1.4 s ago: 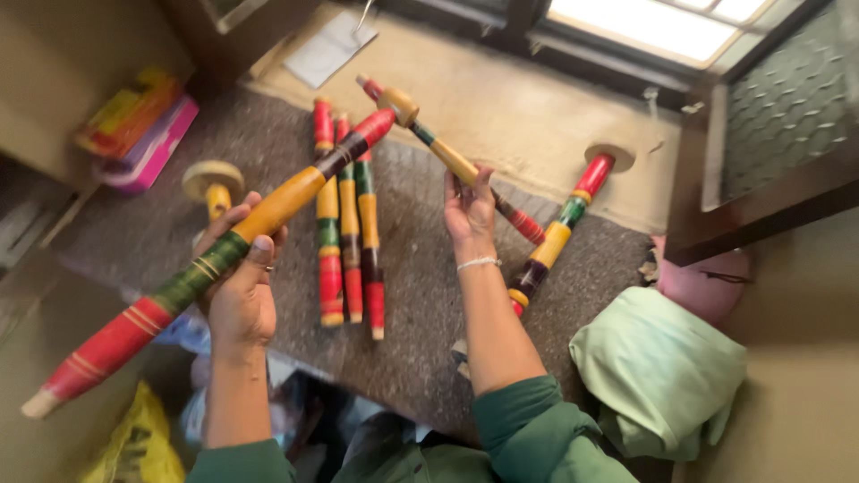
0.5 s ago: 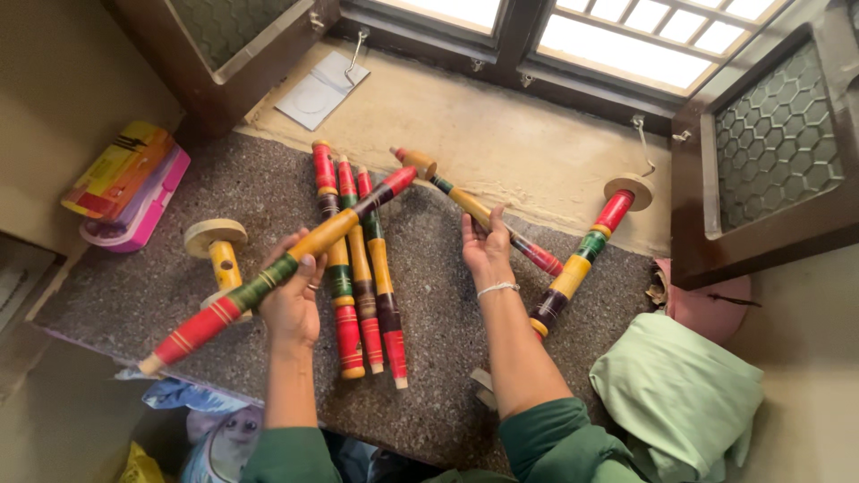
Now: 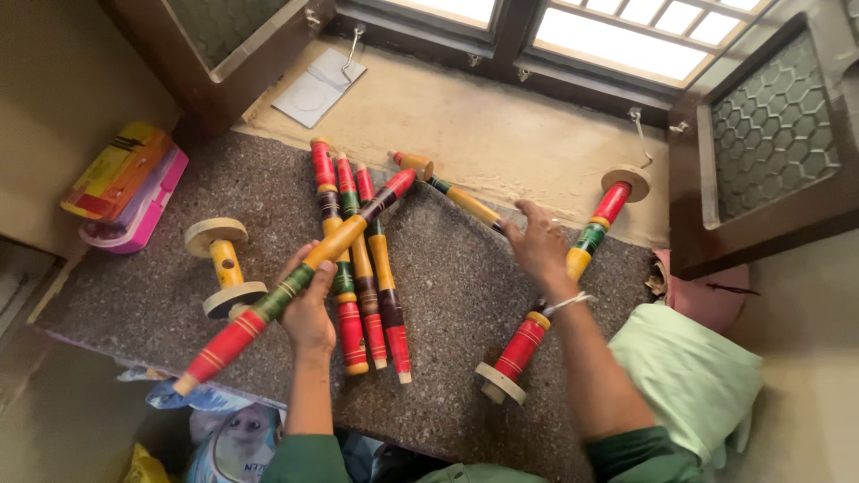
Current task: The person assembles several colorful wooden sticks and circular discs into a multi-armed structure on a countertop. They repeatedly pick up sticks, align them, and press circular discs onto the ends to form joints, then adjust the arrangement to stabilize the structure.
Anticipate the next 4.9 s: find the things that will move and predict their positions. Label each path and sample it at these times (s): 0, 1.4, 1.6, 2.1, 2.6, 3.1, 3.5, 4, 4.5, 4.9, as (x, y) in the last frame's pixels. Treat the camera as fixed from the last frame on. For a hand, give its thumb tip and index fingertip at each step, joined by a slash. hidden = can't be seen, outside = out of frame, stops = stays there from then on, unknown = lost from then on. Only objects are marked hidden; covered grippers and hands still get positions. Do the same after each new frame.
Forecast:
long tapered striped wooden stick: (309, 266) (516, 226) (522, 228) (512, 232) (518, 235) (513, 246) (502, 232) (523, 218) (532, 192) (532, 189)
thin striped stick with yellow joint: (475, 208) (465, 234) (466, 235) (442, 228) (458, 233) (455, 238) (456, 237) (458, 236) stops
left hand: (326, 268)/(309, 250) (531, 219)/(536, 216) (535, 211)/(538, 215) (516, 255)/(503, 186) (419, 216)/(412, 175) (503, 260)/(504, 258) (518, 255)/(519, 257) (520, 254)/(519, 259) (508, 275)/(507, 259) (513, 280)/(512, 256)
right hand: (501, 221)/(515, 204) (502, 273)/(502, 243) (501, 248)/(500, 227) (470, 233)/(478, 203) (469, 237)/(474, 225) (472, 248)/(487, 251) (486, 250)/(503, 215) (507, 224)/(514, 206) (518, 201)/(519, 183) (515, 208)/(521, 183)

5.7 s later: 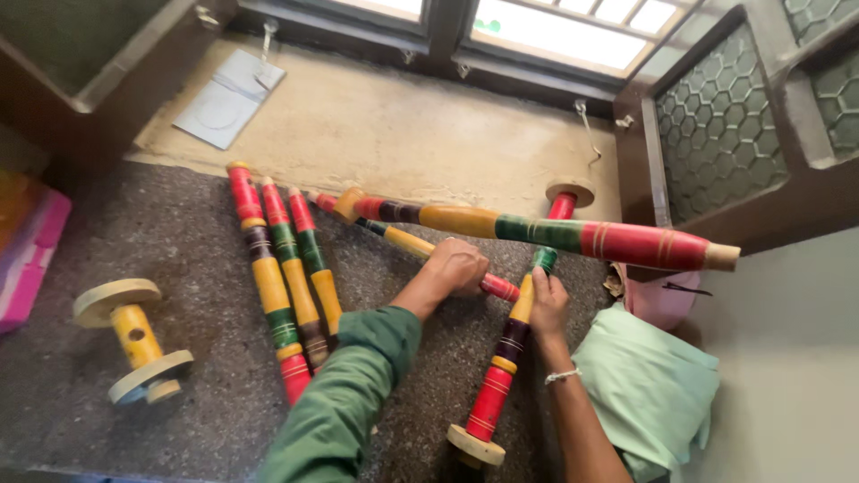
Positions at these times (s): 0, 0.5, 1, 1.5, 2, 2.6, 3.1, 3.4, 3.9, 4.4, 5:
left hand: (477, 288)/(468, 277) (480, 275)/(479, 268) (475, 269)/(479, 253) (389, 367)/(374, 359) (307, 405)/(279, 408) (298, 417)/(285, 422) (289, 416)/(284, 414) (292, 410)/(282, 408) (295, 407)/(284, 403) (290, 425)/(276, 418) (344, 462)/(339, 458)
right hand: (539, 269)/(528, 282) (532, 277)/(526, 279) (544, 262)/(530, 274) (547, 306)/(559, 293) (426, 436)/(429, 411) (387, 478)/(390, 450) (375, 416)/(387, 404) (351, 362)/(369, 346) (345, 367)/(359, 349) (352, 364)/(362, 348) (354, 366)/(369, 345)

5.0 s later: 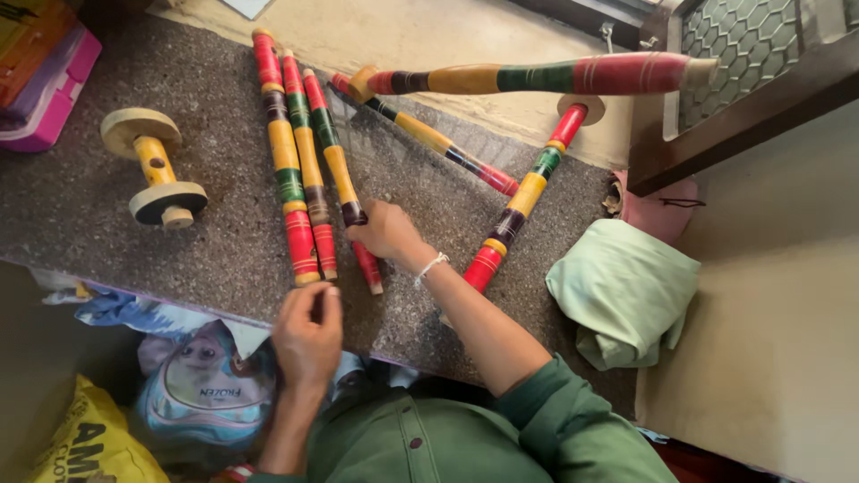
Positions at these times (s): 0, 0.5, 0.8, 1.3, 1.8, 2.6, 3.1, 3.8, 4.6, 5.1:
long tapered striped wooden stick: (507, 78) (507, 78) (507, 78) (507, 78) (488, 75) (487, 68) (524, 30) outside outside outside
thin striped stick with yellow joint: (425, 134) (425, 134) (425, 134) (425, 134) (422, 127) (415, 118) (422, 82) (395, 52) outside outside
long striped axle with two wooden discs: (526, 195) (526, 195) (526, 195) (526, 195) (524, 190) (522, 180) (541, 164) (547, 141) (581, 82) (582, 69)
left hand: (332, 289)/(328, 287) (398, 315)/(394, 306) (415, 318)/(411, 304) (439, 227)/(437, 215) (475, 147)/(474, 156) (463, 120)/(460, 123) (479, 90)/(472, 91) (465, 65)/(458, 60) outside outside
right hand: (350, 232)/(367, 219) (435, 193)/(435, 189) (529, 218)/(527, 212) (542, 193)/(535, 196) (522, 175)/(518, 185) (524, 165)/(518, 172) (548, 146)/(538, 154) (529, 160)/(533, 135) (549, 111)/(573, 68) (547, 99)/(595, 42)

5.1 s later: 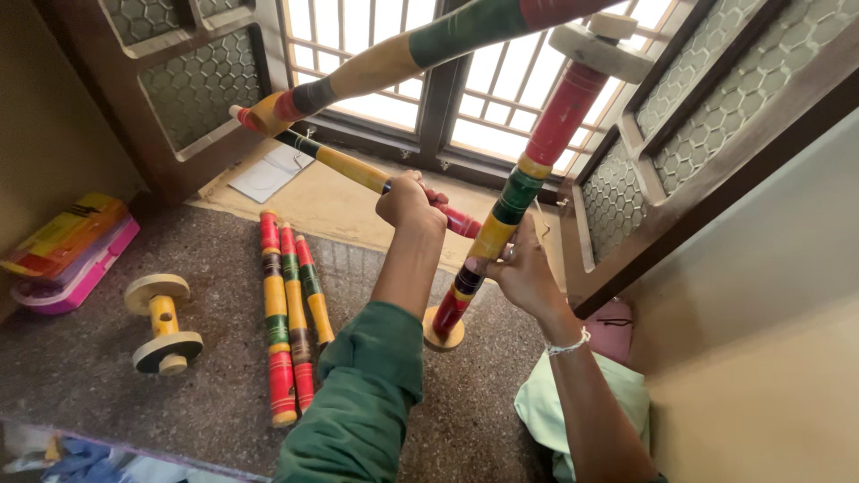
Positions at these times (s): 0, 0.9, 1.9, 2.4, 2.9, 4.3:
long tapered striped wooden stick: (423, 47) (405, 59) (396, 161) (409, 213) (463, 240) (427, 241)
thin striped stick with yellow joint: (356, 169) (355, 181) (363, 224) (365, 245) (376, 243) (392, 278)
long striped axle with two wooden discs: (491, 239) (488, 232) (487, 291) (484, 310) (482, 318) (473, 338)
left hand: (416, 173)/(416, 179) (413, 186)/(412, 190) (420, 229)/(414, 226) (422, 250)/(415, 251) (432, 256)/(423, 258) (434, 286)/(429, 285)
right hand: (469, 261)/(497, 221) (473, 259)/(489, 237) (520, 270)/(496, 271) (515, 271)/(483, 285) (506, 284)/(486, 294) (499, 308)/(483, 316)

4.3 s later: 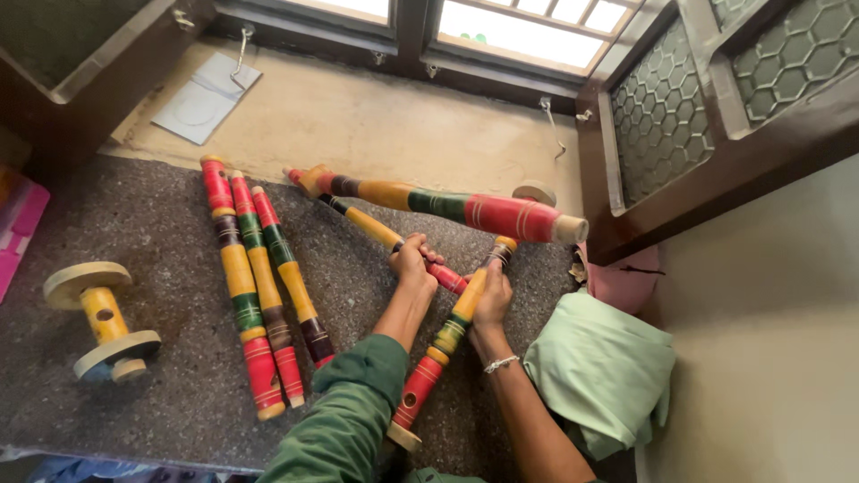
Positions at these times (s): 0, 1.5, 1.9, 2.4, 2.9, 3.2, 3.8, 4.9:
thin striped stick with yellow joint: (374, 228) (368, 227) (353, 253) stops
slim striped wooden stick with peg ends: (298, 290) (298, 290) (298, 290) (298, 290) (294, 300) (301, 291) (287, 285) (283, 298)
left hand: (424, 237)/(417, 236) (370, 268)/(374, 284) (291, 372)/(298, 368) (324, 436)/(319, 439) (340, 402)/(322, 421) (346, 394)/(324, 402) (324, 391)/(325, 403) (332, 435)/(337, 446)
right hand: (500, 264)/(481, 272) (482, 259)/(476, 265) (499, 291)/(501, 286) (470, 370)/(468, 357) (479, 389)/(479, 376) (476, 390)/(475, 377) (476, 389)/(475, 376) (462, 399)/(458, 386)

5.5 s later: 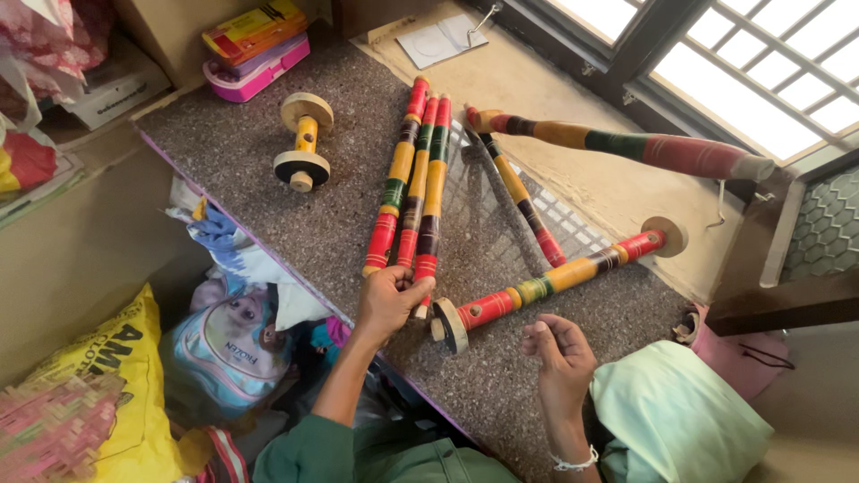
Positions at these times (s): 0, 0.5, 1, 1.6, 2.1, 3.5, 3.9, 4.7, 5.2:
slim striped wooden stick with peg ends: (434, 188) (437, 198) (431, 188) (494, 168) (524, 170) (485, 192) (477, 192) (488, 236) (610, 254)
left hand: (430, 280)/(425, 287) (431, 283)/(426, 291) (424, 289)/(423, 293) (457, 333)/(459, 295) (462, 322)/(468, 289) (419, 357)/(457, 339) (421, 357)/(452, 338) (404, 351)/(389, 322) (437, 343)/(419, 297)
right hand: (544, 327)/(542, 318) (544, 326)/(543, 317) (534, 311)/(531, 302) (497, 218)/(471, 183) (520, 178)/(485, 170) (485, 198)/(470, 177) (487, 192)/(461, 171) (590, 156)/(522, 133) (779, 230)/(648, 185)

